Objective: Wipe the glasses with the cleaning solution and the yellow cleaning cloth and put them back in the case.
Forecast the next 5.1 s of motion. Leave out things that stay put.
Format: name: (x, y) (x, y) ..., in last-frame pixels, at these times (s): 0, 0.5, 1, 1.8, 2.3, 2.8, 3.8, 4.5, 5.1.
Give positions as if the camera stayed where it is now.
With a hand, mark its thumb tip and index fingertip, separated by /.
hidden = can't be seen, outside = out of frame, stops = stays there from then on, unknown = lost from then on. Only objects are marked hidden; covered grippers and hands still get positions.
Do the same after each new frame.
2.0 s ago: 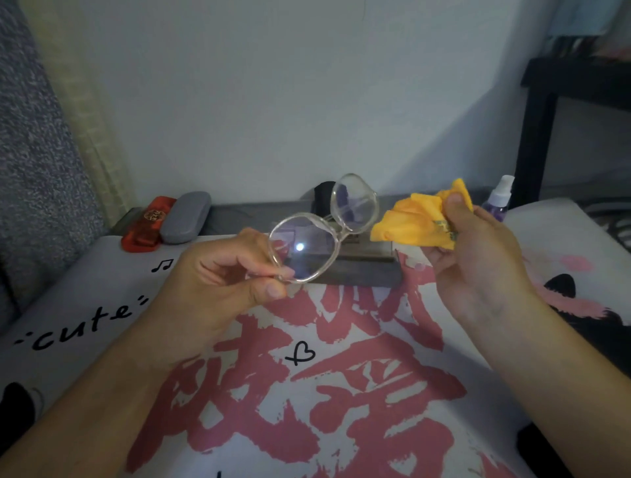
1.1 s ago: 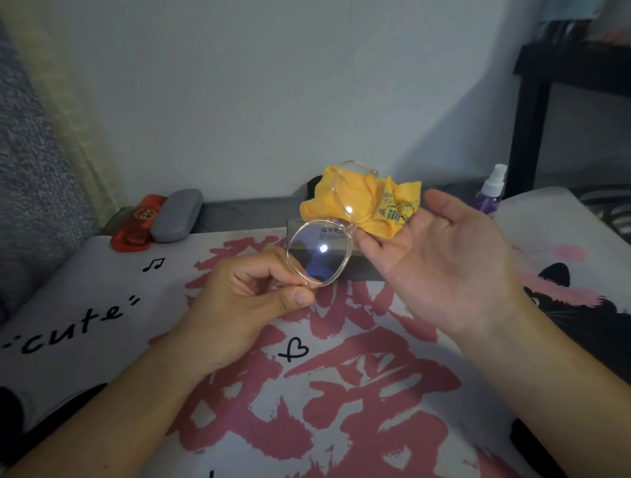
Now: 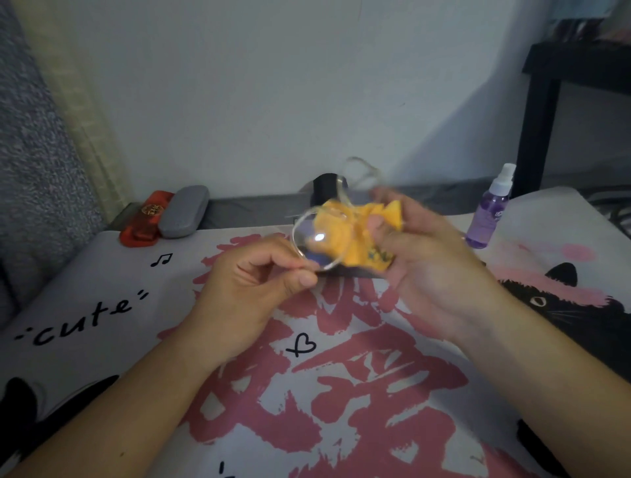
clear-framed glasses: (337, 212) (315, 212) (328, 216) (329, 223) (314, 232) (319, 234) (328, 229) (332, 231) (315, 234)
yellow cleaning cloth: (355, 235) (434, 177) (413, 151) (352, 207) (337, 269) (341, 263) (367, 247) (363, 250) (351, 255)
left hand: (317, 276)/(314, 271) (263, 231)/(271, 224) (270, 238)/(283, 227) (282, 245)/(292, 248) (261, 228)/(265, 240) (262, 229)/(272, 243) (271, 238)/(279, 246) (275, 234)/(286, 241) (259, 228)/(268, 239)
right hand: (368, 223)/(360, 198) (496, 134)/(438, 151) (433, 183)/(448, 117) (367, 212)/(357, 174) (347, 256)/(330, 204) (339, 247)/(340, 219) (370, 240)/(345, 211) (369, 254)/(355, 228) (355, 231)/(342, 214)

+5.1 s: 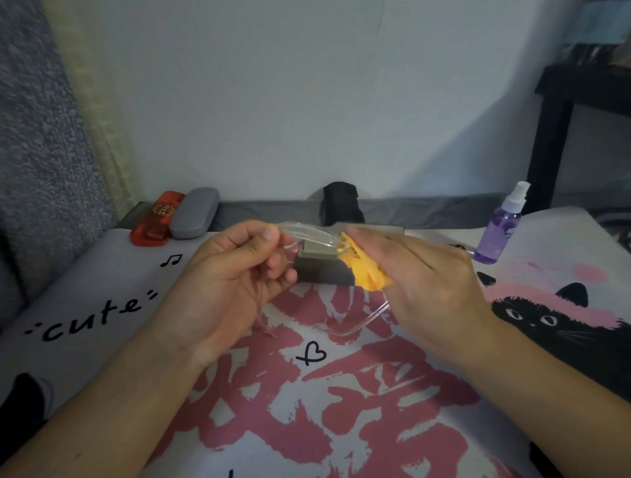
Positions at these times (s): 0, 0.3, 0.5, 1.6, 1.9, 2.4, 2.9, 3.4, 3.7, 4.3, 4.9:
clear-framed glasses: hidden (295, 215) (316, 264) hidden hidden hidden hidden (261, 279) (140, 235) (187, 345) (187, 345)
yellow cleaning cloth: (363, 265) (397, 268) (438, 208) (342, 328) (372, 309) (401, 349) (401, 349) (401, 349) (401, 349) (401, 349) (378, 291)
left hand: (278, 234)/(288, 246) (238, 214)/(254, 224) (245, 255)/(264, 252) (324, 312)/(332, 314) (299, 292)/(315, 292) (284, 266)/(296, 253) (287, 298)/(297, 288) (225, 251)/(249, 262) (91, 245)/(78, 216) (294, 275)/(314, 280) (338, 293)/(339, 295)
right hand: (374, 242)/(359, 225) (399, 233)/(375, 230) (469, 162)/(426, 185) (332, 317)/(342, 298) (364, 296)/(362, 282) (408, 217)/(380, 262) (406, 258)/(420, 267) (360, 285)/(356, 296) (312, 275)/(282, 270) (369, 279)/(391, 298) (429, 292)/(446, 282)

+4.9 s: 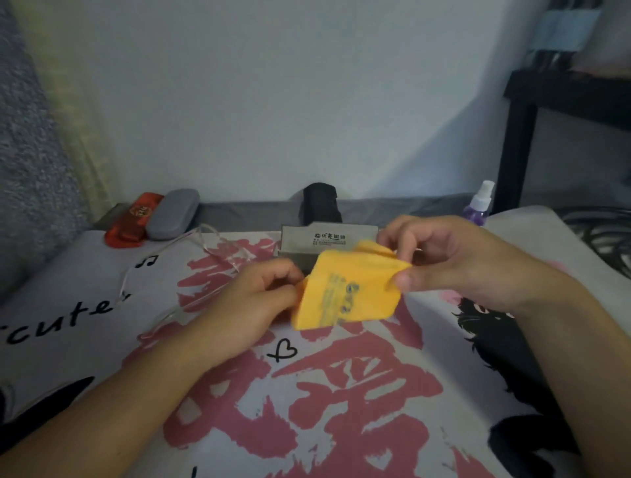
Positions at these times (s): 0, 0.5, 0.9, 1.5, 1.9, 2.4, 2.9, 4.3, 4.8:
yellow cleaning cloth: (350, 288) (351, 298) (273, 314) (320, 203) (314, 397) (321, 359) (320, 352) (322, 348) (313, 334)
left hand: (308, 290)/(311, 292) (329, 276)/(343, 258) (342, 258)/(354, 221) (265, 140)/(252, 140) outside (259, 330)/(259, 350) (258, 329)/(255, 334) (280, 349)/(285, 369) (262, 324)/(268, 313)
right hand: (392, 286)/(407, 275) (363, 236)/(390, 246) (327, 274)/(292, 257) (391, 149)/(362, 173) (387, 457)/(366, 459) (349, 319)/(351, 338) (342, 313)/(347, 311) (355, 331)/(343, 341) (342, 307)/(338, 310)

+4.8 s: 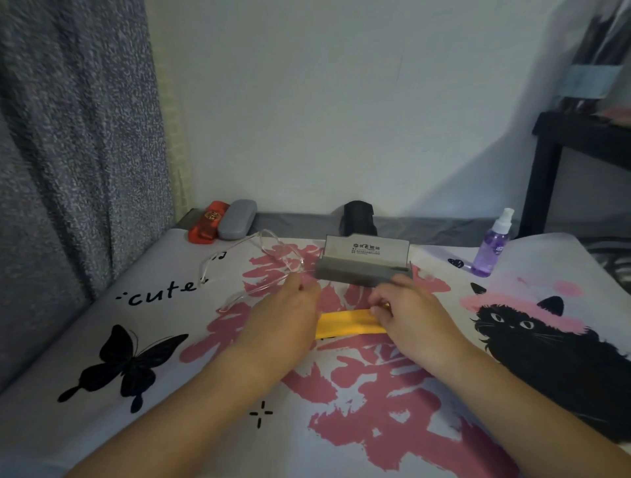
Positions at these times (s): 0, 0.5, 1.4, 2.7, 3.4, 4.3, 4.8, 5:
clear-framed glasses: (270, 256) (270, 256) (270, 256) (270, 256) (330, 246) (335, 222) (344, 235) (339, 240)
yellow cleaning cloth: (349, 323) (363, 316) (366, 258) stops
dark gray flip-lid glasses case: (364, 262) (364, 262) (364, 262) (360, 258) (359, 246) stops
left hand: (311, 309)/(316, 301) (327, 317)/(322, 328) (331, 256)/(330, 255) (336, 258)/(345, 223) (197, 188)/(236, 198) (292, 233)/(288, 211) (303, 253)/(315, 236) (293, 254)/(315, 237)
right hand: (374, 304)/(371, 306) (365, 331)/(362, 317) (384, 259)/(394, 269) (367, 265)/(373, 258) (346, 224)/(338, 227) (378, 212)/(371, 213) (388, 226)/(381, 216) (380, 234)/(371, 227)

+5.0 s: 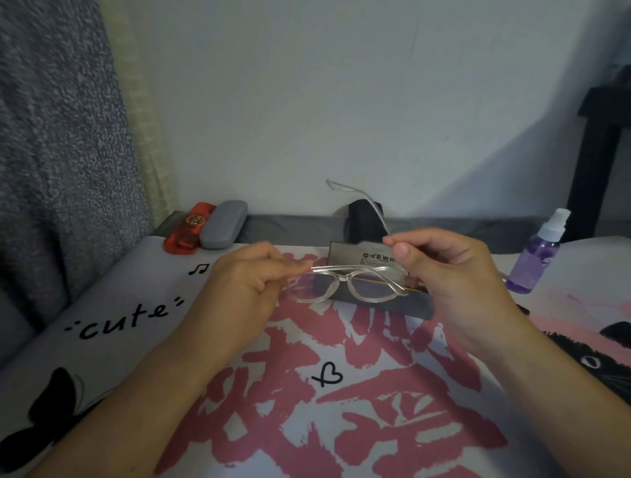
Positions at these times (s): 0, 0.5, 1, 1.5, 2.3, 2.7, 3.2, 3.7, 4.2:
clear-framed glasses: (343, 280) (347, 280) (362, 298) (361, 297) (428, 236) (475, 207) (350, 326) stops
dark gray flip-lid glasses case: (375, 284) (375, 284) (375, 284) (375, 284) (382, 283) (408, 292) (351, 331) stops
left hand: (285, 272)/(312, 251) (294, 264)/(308, 262) (319, 287)/(335, 289) (318, 278)/(330, 278) (314, 271)/(330, 258) (379, 314)/(411, 310) (292, 313)/(330, 317) (310, 302)/(329, 309) (310, 302)/(330, 308)
right hand: (398, 250)/(386, 240) (374, 276)/(370, 277) (373, 301)/(369, 297) (365, 290)/(354, 271) (424, 256)/(429, 251) (468, 227)/(473, 214) (370, 328)/(356, 309) (369, 309)/(342, 300) (371, 312)/(367, 316)

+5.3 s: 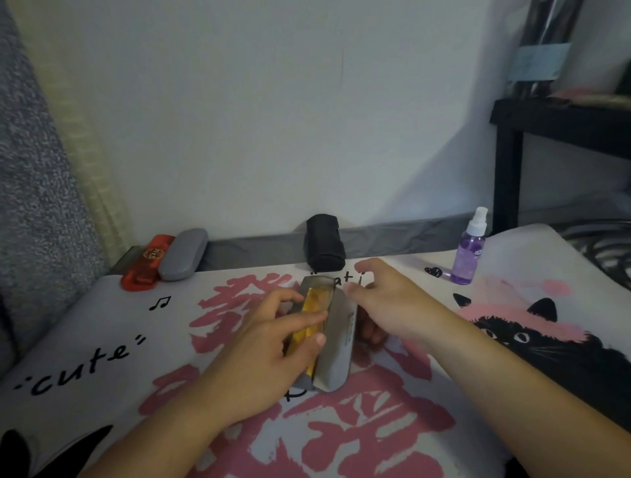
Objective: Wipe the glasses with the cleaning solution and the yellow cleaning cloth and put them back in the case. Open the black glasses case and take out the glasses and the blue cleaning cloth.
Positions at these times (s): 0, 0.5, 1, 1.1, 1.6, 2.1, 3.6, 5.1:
dark gray flip-lid glasses case: (323, 333) (300, 333) (302, 332) (302, 332) (275, 282) (219, 243) (204, 258) (204, 258)
black glasses case: (324, 242) (324, 242) (324, 242) (324, 242) (324, 242) (324, 242) (284, 315) (327, 322)
left hand: (321, 331)/(329, 310) (291, 310)/(299, 292) (274, 296)/(291, 288) (268, 289)/(282, 279) (282, 307)/(261, 297) (229, 259)/(207, 245) (282, 297)/(297, 299) (294, 359)/(269, 257)
right hand: (344, 278)/(351, 265) (319, 293)/(314, 259) (345, 289)/(324, 283) (349, 292)/(327, 280) (347, 286)/(335, 271) (337, 291)/(330, 271) (286, 323)/(284, 291) (360, 274)/(347, 270)

